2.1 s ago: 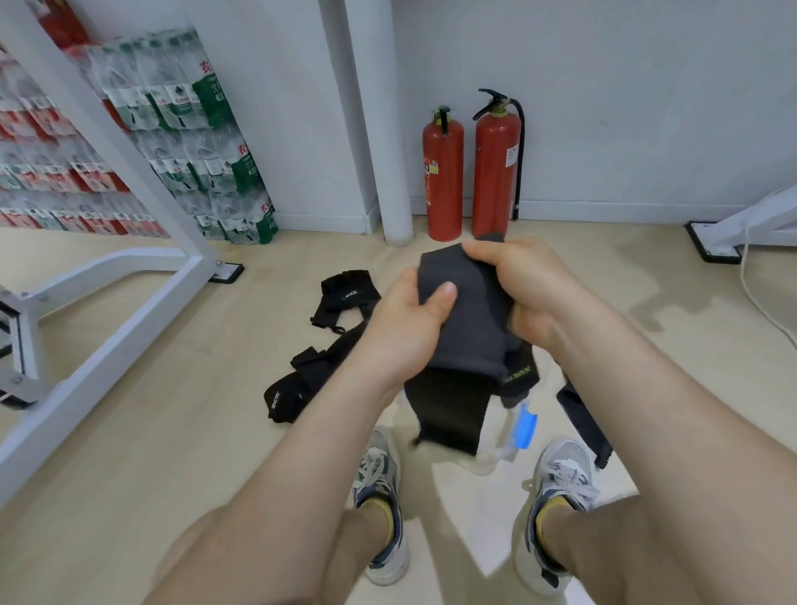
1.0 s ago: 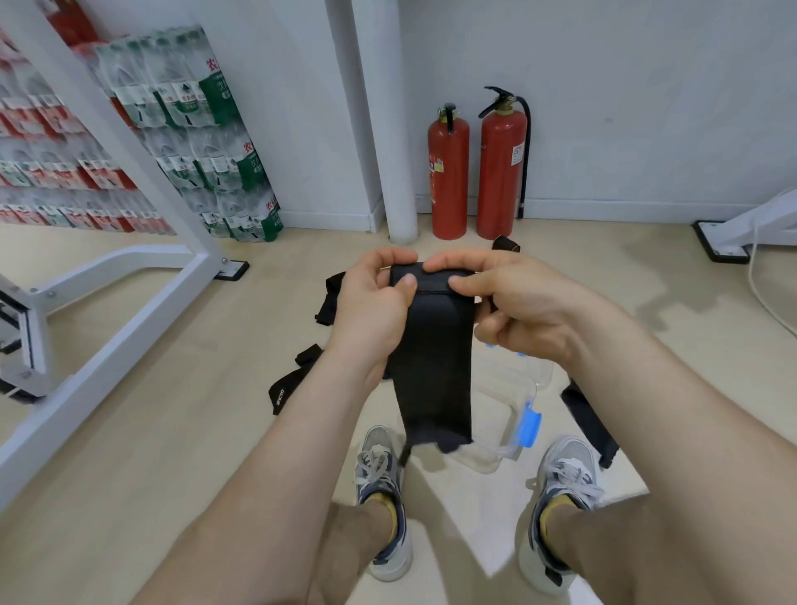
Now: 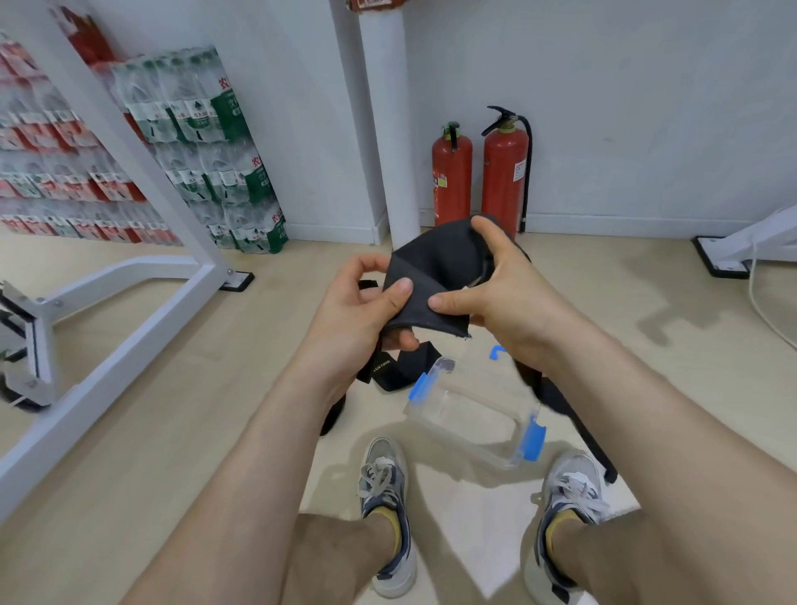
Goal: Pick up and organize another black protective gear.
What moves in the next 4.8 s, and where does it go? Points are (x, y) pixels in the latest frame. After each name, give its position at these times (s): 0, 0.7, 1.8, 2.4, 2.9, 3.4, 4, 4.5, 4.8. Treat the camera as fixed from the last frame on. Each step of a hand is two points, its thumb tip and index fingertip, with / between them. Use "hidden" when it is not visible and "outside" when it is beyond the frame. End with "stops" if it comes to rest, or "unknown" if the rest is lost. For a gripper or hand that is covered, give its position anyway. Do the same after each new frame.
black wrist wrap with yellow lettering: (438, 272) (438, 260) (432, 272) (434, 267) (426, 266) (430, 256) (425, 269) (419, 264) (417, 266)
left hand: (410, 284)/(400, 274) (417, 297)/(408, 288) (425, 306)/(418, 300) (433, 317)/(421, 284) (418, 301)/(415, 289) (418, 284)/(396, 273) (421, 298)/(410, 284) (415, 287)/(386, 277) (414, 291)/(387, 275)
right hand: (424, 308)/(468, 220) (426, 296)/(465, 215) (437, 309)/(450, 242) (437, 287)/(452, 233) (432, 292)/(449, 229) (428, 283)/(460, 217) (433, 281)/(443, 234) (426, 288)/(451, 214) (410, 306)/(435, 230)

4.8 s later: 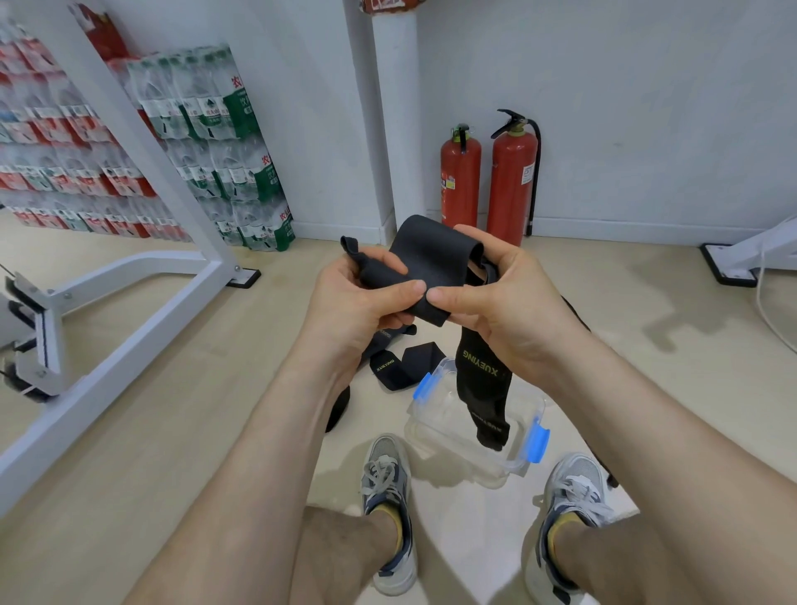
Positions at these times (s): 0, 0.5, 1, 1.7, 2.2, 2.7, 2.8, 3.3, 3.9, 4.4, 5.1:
black wrist wrap with yellow lettering: (430, 264) (430, 267) (424, 285) (427, 287) (430, 295) (422, 290) (423, 285) (419, 294) (419, 305) (429, 298) (441, 287)
left hand: (426, 288)/(400, 273) (397, 256)/(403, 248) (408, 269)/(401, 275) (413, 292)/(409, 269) (422, 291)/(410, 297) (423, 278)/(405, 268) (422, 287)/(415, 267) (420, 278)/(413, 280) (421, 286)/(387, 269) (419, 270)/(404, 267) (431, 313)/(423, 255)
right hand: (423, 303)/(448, 230) (437, 290)/(422, 253) (427, 304)/(440, 245) (432, 294)/(430, 255) (451, 279)/(431, 250) (425, 302)/(422, 246) (431, 294)/(424, 246) (444, 257)/(411, 262) (432, 294)/(407, 267) (439, 287)/(418, 263) (456, 277)/(423, 257)

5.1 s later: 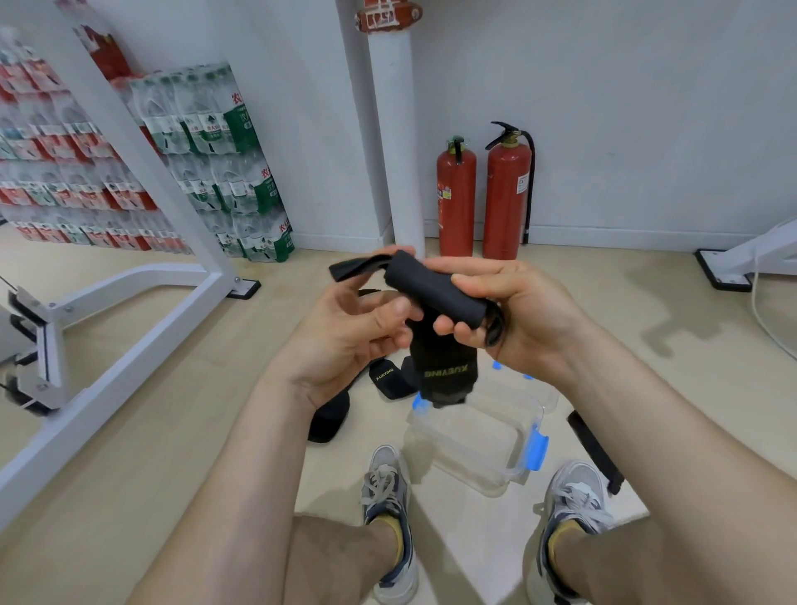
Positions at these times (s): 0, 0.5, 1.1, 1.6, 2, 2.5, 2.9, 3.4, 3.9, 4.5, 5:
black wrist wrap with yellow lettering: (433, 297) (427, 298) (416, 307) (424, 301) (446, 290) (443, 320) (435, 317) (441, 303) (420, 295) (414, 305) (431, 302)
left hand: (423, 323)/(415, 266) (418, 269)/(415, 282) (397, 274)/(392, 283) (409, 273)/(420, 278) (432, 270)/(433, 277) (429, 289)/(445, 293) (398, 289)/(424, 286) (437, 285)/(433, 279) (399, 253)/(419, 286) (386, 265)/(378, 272) (414, 288)/(392, 301)
right hand: (448, 287)/(416, 268) (439, 260)/(410, 290) (433, 266)/(413, 305) (435, 262)/(421, 289) (454, 252)/(439, 283) (443, 286)/(419, 283) (422, 281)/(396, 282) (440, 273)/(408, 273) (434, 276)/(412, 277) (399, 313)/(386, 281) (430, 286)/(451, 239)

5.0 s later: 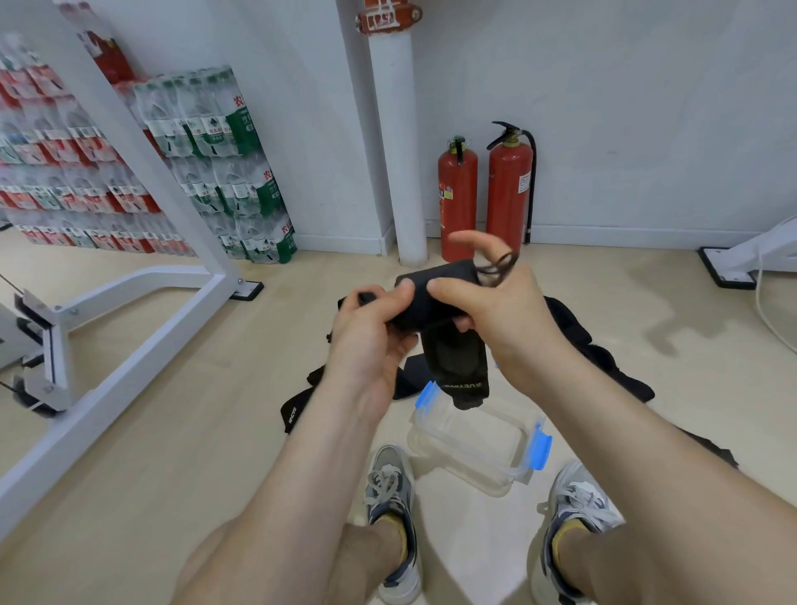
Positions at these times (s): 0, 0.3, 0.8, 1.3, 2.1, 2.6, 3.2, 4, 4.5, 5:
black wrist wrap with yellow lettering: (433, 302) (474, 280) (451, 325) (442, 305) (448, 313) (439, 344) (481, 303) (493, 286) (484, 282) (488, 275)
left hand: (416, 287)/(395, 300) (454, 295)/(455, 334) (449, 288)/(438, 279) (418, 287)/(400, 269) (432, 278)/(430, 269) (446, 337)/(412, 280) (469, 354)/(473, 342) (489, 361)/(467, 372) (451, 332)/(451, 332) (456, 343)/(452, 326)
right hand: (433, 285)/(453, 239) (446, 272)/(484, 216) (447, 320)/(441, 252) (451, 291)/(439, 286) (438, 284)/(431, 280) (444, 360)/(431, 321) (479, 313)/(479, 271) (501, 269)/(514, 231) (486, 276)/(497, 236) (490, 279)/(494, 232)

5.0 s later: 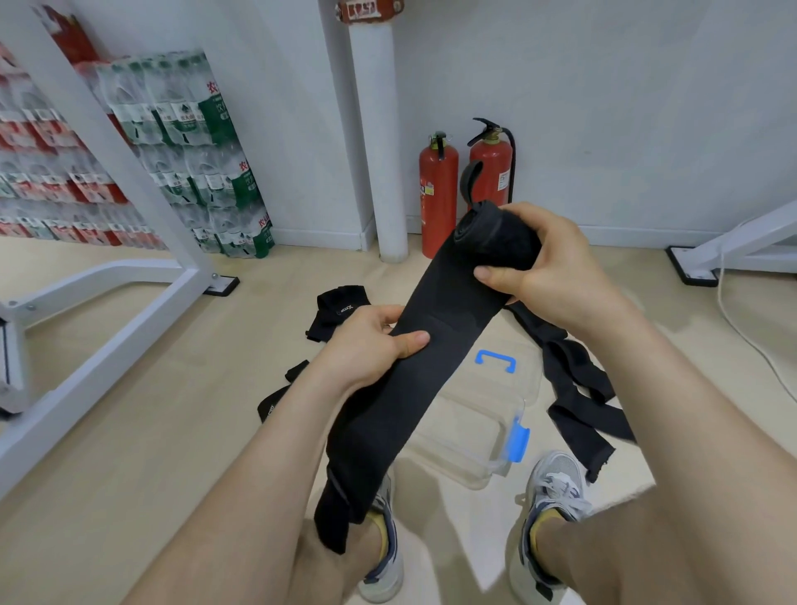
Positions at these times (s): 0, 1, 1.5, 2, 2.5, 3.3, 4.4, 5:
black wrist wrap with yellow lettering: (471, 268) (468, 273) (461, 276) (446, 290) (423, 306) (436, 311) (491, 270) (499, 272)
left hand: (439, 336)/(434, 320) (472, 343)/(464, 305) (477, 309)/(468, 302) (450, 276)/(446, 315) (422, 284)/(436, 296) (451, 298)/(438, 276) (422, 288)/(418, 267) (434, 291)/(444, 296)
right hand: (473, 272)/(477, 225) (468, 294)/(453, 253) (457, 287)/(454, 231) (451, 298)/(446, 250) (435, 308)/(426, 266) (445, 304)/(428, 281) (478, 308)/(473, 256) (494, 325)/(473, 260)

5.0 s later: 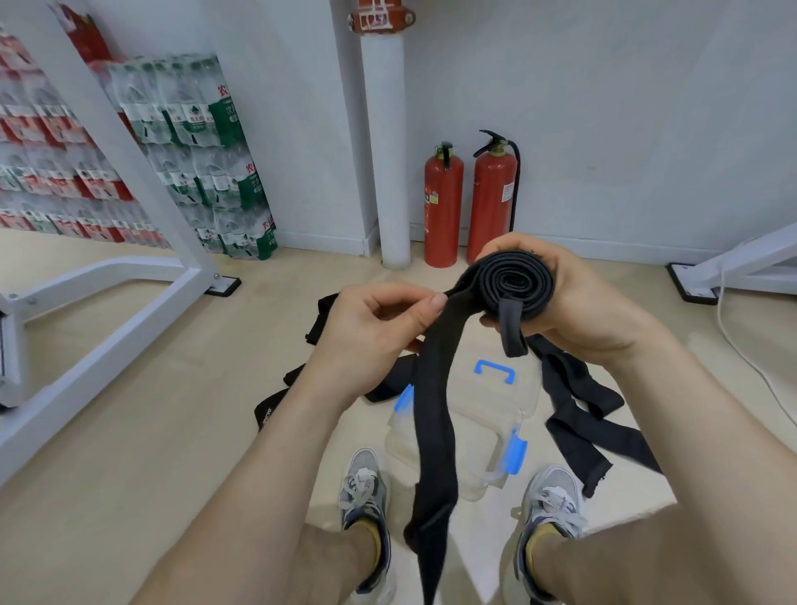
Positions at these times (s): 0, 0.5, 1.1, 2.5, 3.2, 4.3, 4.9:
black wrist wrap with yellow lettering: (506, 286) (526, 282) (468, 286) (425, 320) (430, 320) (464, 304) (420, 311)
left hand: (440, 302)/(450, 308) (407, 339)/(432, 339) (457, 307)/(457, 322) (422, 272)/(425, 299) (434, 309)/(420, 285) (439, 339)/(454, 334) (403, 276)/(418, 273)
right hand: (498, 337)/(480, 273) (526, 360)/(493, 282) (471, 332)/(455, 277) (414, 320)/(409, 276) (428, 316)/(428, 285) (460, 302)/(459, 254) (430, 337)/(420, 312)

